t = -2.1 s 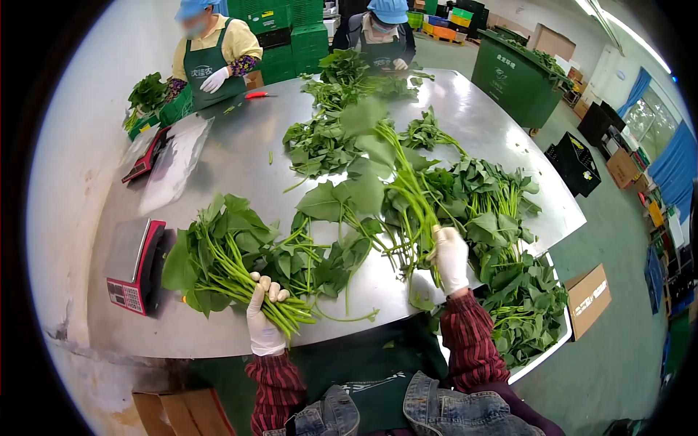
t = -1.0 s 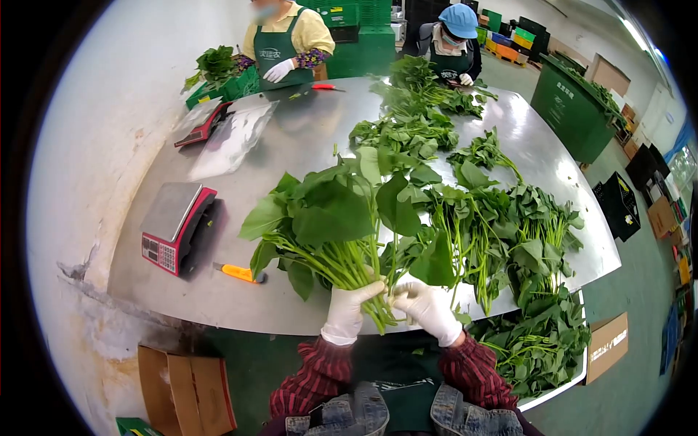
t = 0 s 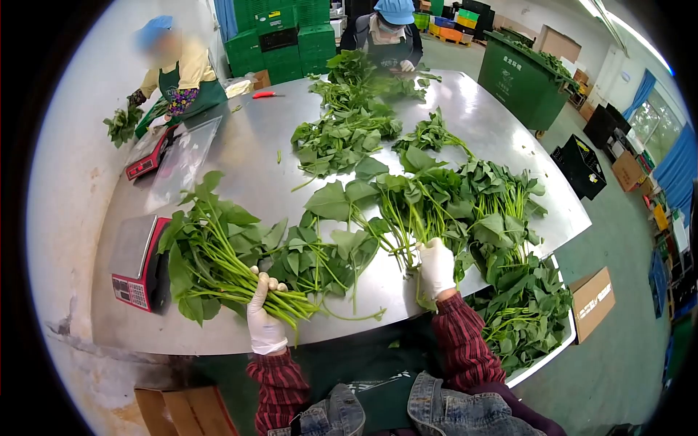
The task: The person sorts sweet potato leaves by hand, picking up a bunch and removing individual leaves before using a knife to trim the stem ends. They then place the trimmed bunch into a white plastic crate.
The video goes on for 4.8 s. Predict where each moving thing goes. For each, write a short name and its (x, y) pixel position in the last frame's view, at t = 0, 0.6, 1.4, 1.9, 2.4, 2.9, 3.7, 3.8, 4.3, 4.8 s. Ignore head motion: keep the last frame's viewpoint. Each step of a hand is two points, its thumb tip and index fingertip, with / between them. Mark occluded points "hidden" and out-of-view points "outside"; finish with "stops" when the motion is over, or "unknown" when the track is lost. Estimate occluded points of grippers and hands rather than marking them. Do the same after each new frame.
large bunch of sweet potato leaves: (226, 262) (247, 257) (270, 252) (245, 255) (254, 256) (266, 258) (280, 248) (284, 248) (292, 248) (275, 249)
sweet potato leaf sprig: (417, 213) (384, 191) (304, 226) (315, 223) (326, 220) (319, 219) (308, 228) hidden hidden hidden
left hand: (263, 281)/(254, 269) (303, 283)/(292, 270) (318, 288)/(316, 281) (297, 279)/(295, 271) (310, 284)/(300, 274) (314, 287)/(307, 274) (331, 295)/(324, 280) (337, 297)/(329, 282) (344, 300)/(334, 282) (329, 294)/(316, 277)
right hand: (419, 244)/(429, 248) (395, 253)/(400, 257) (329, 305)/(342, 306) (352, 295)/(371, 296) (343, 288)/(345, 289) (346, 288)/(345, 291) (332, 286)/(350, 277) (327, 272)/(346, 262) (341, 250)/(347, 247) (367, 245)/(364, 242)

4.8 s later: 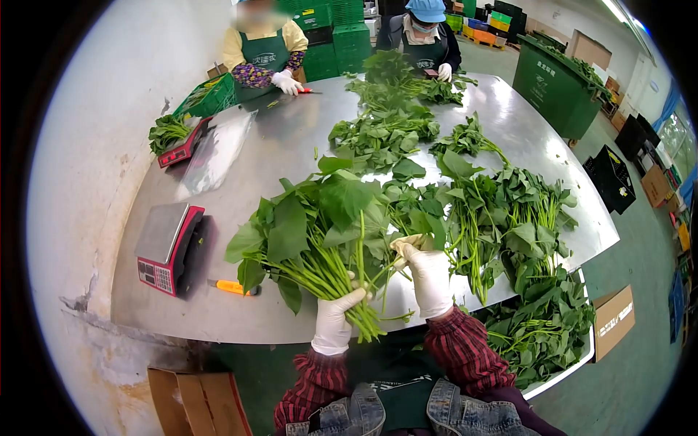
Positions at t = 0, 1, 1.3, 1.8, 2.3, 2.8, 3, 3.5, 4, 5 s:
large bunch of sweet potato leaves: (311, 245) (322, 237) (315, 242) (310, 236) (302, 240) (333, 244) (334, 245) (340, 248) (338, 249) (267, 250)
left hand: (362, 293)/(350, 275) (366, 301)/(357, 283) (352, 300)/(347, 288) (354, 298)/(345, 281) (328, 292)/(333, 283) (352, 303)/(356, 287) (353, 304)/(358, 287) (352, 305)/(360, 294) (348, 295)/(357, 286) (310, 290)/(302, 272)
right hand: (404, 247)/(401, 244) (386, 257)/(392, 254) (435, 202)/(446, 214) (397, 238)/(395, 228) (424, 242)/(425, 244) (358, 262)/(357, 268) (366, 264)/(365, 267) (365, 263)/(367, 269) (376, 269)/(366, 278) (448, 236)/(437, 247)

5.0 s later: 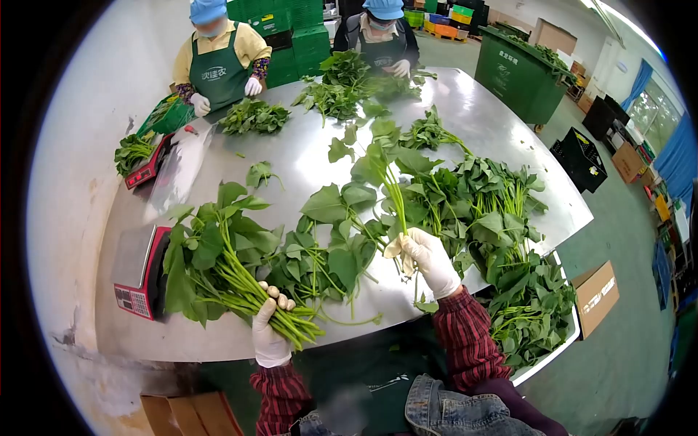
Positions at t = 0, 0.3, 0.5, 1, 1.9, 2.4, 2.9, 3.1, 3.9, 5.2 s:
large bunch of sweet potato leaves: (227, 267) (227, 267) (234, 263) (224, 277) (228, 276) (228, 278) (223, 275) (218, 272) (240, 257) (217, 262)
small handful of leafy stems: (390, 183) (374, 190) (348, 206) (327, 246) hidden hidden hidden hidden hidden hidden
sweet potato leaf sprig: hidden hidden hidden (433, 221) (346, 222) (462, 113) hidden hidden hidden hidden
sweet potato leaf sprig: hidden hidden hidden hidden hidden (347, 250) (342, 241) (354, 177) (266, 239) hidden
small handful of leafy stems: hidden hidden hidden hidden hidden (400, 206) (400, 206) (400, 206) (400, 206) (379, 226)
left hand: (273, 303)/(263, 285) (281, 300)/(272, 283) (300, 294)/(288, 280) (278, 295)/(266, 285) (285, 297)/(273, 284) (282, 294)/(270, 283) (285, 297)/(272, 285) (287, 292)/(273, 280) (289, 291)/(289, 284) (273, 297)/(270, 282)
right hand: (405, 235)/(396, 247) (393, 251)/(384, 264) (371, 269)/(365, 286) (389, 255)/(404, 259) (360, 262)/(365, 265) (477, 165)/(480, 177) (366, 236)/(366, 244) (349, 229)/(355, 235) (301, 285)/(325, 290) (365, 273)/(374, 279)

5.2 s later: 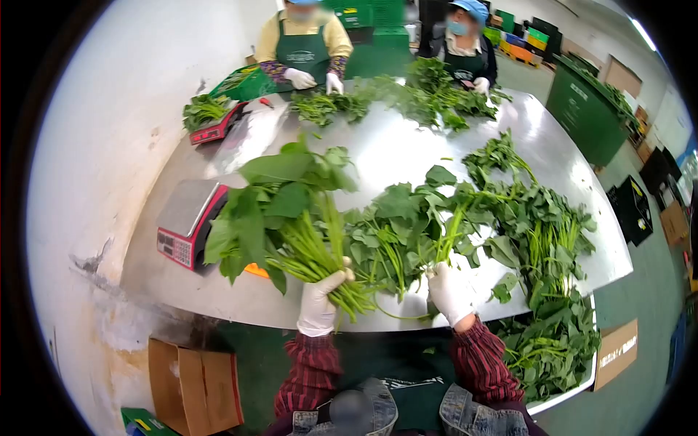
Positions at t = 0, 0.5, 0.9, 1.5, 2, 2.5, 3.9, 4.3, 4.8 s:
large bunch of sweet potato leaves: (292, 227) (290, 228) (292, 230) (296, 232) (322, 226) (338, 222) (343, 225) (319, 226) (377, 229)
small handful of leafy stems: (450, 229) (458, 227) (483, 191) (455, 224) (384, 223) (375, 222) hidden hidden hidden
left hand: (341, 272)/(340, 258) (330, 278)/(321, 250) (327, 272)/(323, 248) (329, 271)/(324, 256) (367, 263)/(363, 250) (377, 264)/(370, 245) (392, 276)/(389, 259) (358, 255)/(358, 248) (399, 300)/(402, 286)
right hand: (427, 271)/(433, 278) (440, 265)/(452, 264) (499, 230)/(494, 241) (476, 248)/(476, 252) (420, 304)/(417, 299) (409, 299)/(415, 286) (397, 269)/(408, 271) (470, 261)/(466, 255) (434, 224)/(433, 198)

